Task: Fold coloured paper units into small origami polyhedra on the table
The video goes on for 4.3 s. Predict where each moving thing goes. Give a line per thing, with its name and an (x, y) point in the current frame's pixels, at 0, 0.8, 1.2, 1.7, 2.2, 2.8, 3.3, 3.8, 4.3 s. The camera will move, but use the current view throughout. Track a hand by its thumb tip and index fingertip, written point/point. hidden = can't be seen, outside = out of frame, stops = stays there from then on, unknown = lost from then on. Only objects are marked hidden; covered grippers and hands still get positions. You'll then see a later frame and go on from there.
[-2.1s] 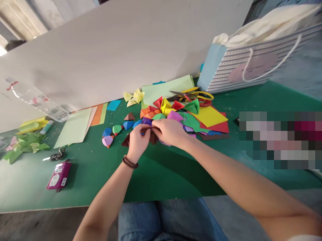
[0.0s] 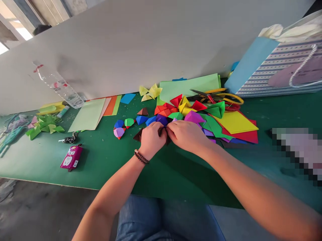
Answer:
purple and brown origami polyhedron: (167, 137) (166, 135) (167, 135) (168, 128) (170, 130) (167, 124) (170, 119) (166, 121) (167, 123)
left hand: (162, 130)/(164, 132) (162, 130)/(163, 132) (162, 131)/(162, 134) (160, 127)/(159, 129) (163, 124)/(167, 127) (160, 121)/(162, 122) (175, 127)/(171, 128) (166, 126)/(161, 132) (166, 125)/(162, 134)
right hand: (168, 128)/(171, 133) (169, 127)/(171, 131) (170, 128)/(170, 133) (173, 117)/(168, 118) (174, 123)/(171, 124) (172, 120)/(170, 121) (175, 118)/(176, 123) (171, 123)/(176, 129) (171, 121)/(175, 129)

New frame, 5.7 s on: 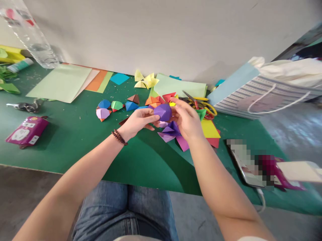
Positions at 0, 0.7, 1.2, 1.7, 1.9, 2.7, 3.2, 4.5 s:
purple and brown origami polyhedron: (163, 112) (165, 110) (164, 118) (163, 120) (162, 122) (158, 115) (136, 125) (110, 116)
left hand: (164, 117)/(154, 120) (160, 116)/(156, 117) (162, 118)/(153, 109) (161, 122)/(150, 114) (162, 123)/(149, 115) (158, 114)/(154, 102) (139, 138)/(141, 115) (110, 123)/(112, 104)
right hand: (174, 107)/(170, 98) (174, 110)/(171, 102) (169, 110)/(167, 105) (167, 111)/(164, 117) (166, 113)/(161, 118) (164, 111)/(159, 115) (156, 118)/(149, 121) (163, 113)/(153, 115)

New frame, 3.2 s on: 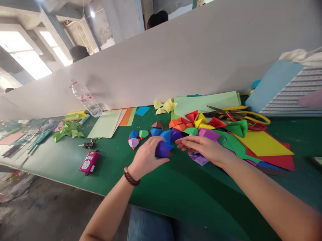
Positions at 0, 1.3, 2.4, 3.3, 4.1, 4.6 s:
purple and brown origami polyhedron: (164, 149) (142, 143) (142, 135) stops
dark purple folded paper unit: hidden hidden (205, 148) (202, 143) (188, 132) (179, 136)
left hand: (170, 162)/(166, 140) (142, 149)/(142, 132) (151, 150)/(152, 149) (175, 135)/(179, 131) (185, 136)/(186, 134) (178, 137)/(181, 135)
right hand: (180, 142)/(176, 144) (185, 136)/(179, 138) (203, 121)/(197, 121) (202, 139)/(216, 147) (192, 135)/(199, 143) (187, 138)/(183, 138)

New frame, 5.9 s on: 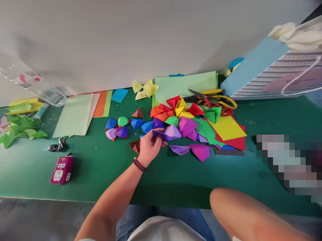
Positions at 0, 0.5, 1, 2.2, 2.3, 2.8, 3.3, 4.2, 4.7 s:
dark purple folded paper unit: (160, 135) (163, 137) (151, 131) (155, 144) (154, 144) (155, 147) (155, 137) (160, 138) (159, 137)
lilac folded paper unit: (173, 132) (173, 132) (173, 132) (163, 141) (162, 140) (159, 142) (179, 118) (181, 121) (175, 124)
left hand: (160, 136)/(163, 130) (162, 137)/(165, 132) (152, 131)/(154, 130) (162, 143)/(161, 137) (160, 143)/(160, 137) (157, 144)/(165, 139) (160, 133)/(157, 132) (164, 136)/(164, 134) (164, 137)/(164, 135)

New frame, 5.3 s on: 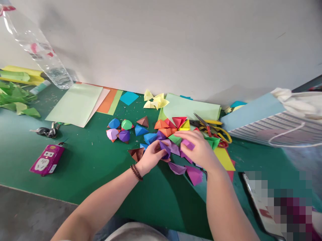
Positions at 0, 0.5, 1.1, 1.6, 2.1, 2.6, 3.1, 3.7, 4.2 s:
dark purple folded paper unit: (165, 150) (164, 151) (171, 157) (172, 157) (173, 157) (174, 157) (174, 157) hidden hidden
orange folded paper unit: (166, 132) (166, 130) (183, 135) (173, 146) (164, 147) (166, 148) (163, 145) stops
yellow folded paper unit: (190, 136) (190, 136) (190, 136) (190, 136) (190, 136) (191, 136) (212, 130) (169, 142) (168, 145)
left hand: (170, 149)/(169, 147) (166, 154)/(166, 142) (167, 153)/(170, 143) (168, 150)/(168, 140) (162, 149)/(164, 137) (166, 148)/(166, 146) (164, 144)/(162, 142) (165, 142)/(165, 140) (165, 146)/(163, 141)
right hand: (180, 141)/(171, 134) (168, 133)/(166, 125) (187, 138)/(184, 134) (172, 144)/(168, 140) (171, 150)/(163, 141) (198, 139)/(192, 134) (218, 134)/(222, 134) (172, 144)/(174, 145) (167, 145)/(170, 136)

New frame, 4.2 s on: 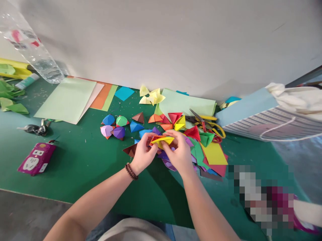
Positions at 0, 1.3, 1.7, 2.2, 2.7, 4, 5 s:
orange folded paper unit: (156, 140) (155, 141) (154, 143) (157, 141) (160, 139) (156, 144) (157, 154)
yellow folded paper unit: (163, 141) (164, 142) (164, 142) (166, 138) (170, 139) (162, 147) (159, 144)
left hand: (160, 143)/(158, 138) (159, 140)/(156, 141) (162, 144)/(161, 140) (168, 148)/(165, 138) (162, 144)/(164, 132) (166, 149)/(165, 143) (160, 142)/(163, 144)
right hand: (162, 142)/(165, 132) (164, 140)/(167, 136) (163, 141)/(163, 138) (171, 138)/(171, 137) (174, 138)/(173, 136) (168, 143)/(161, 139) (177, 136)/(171, 133)

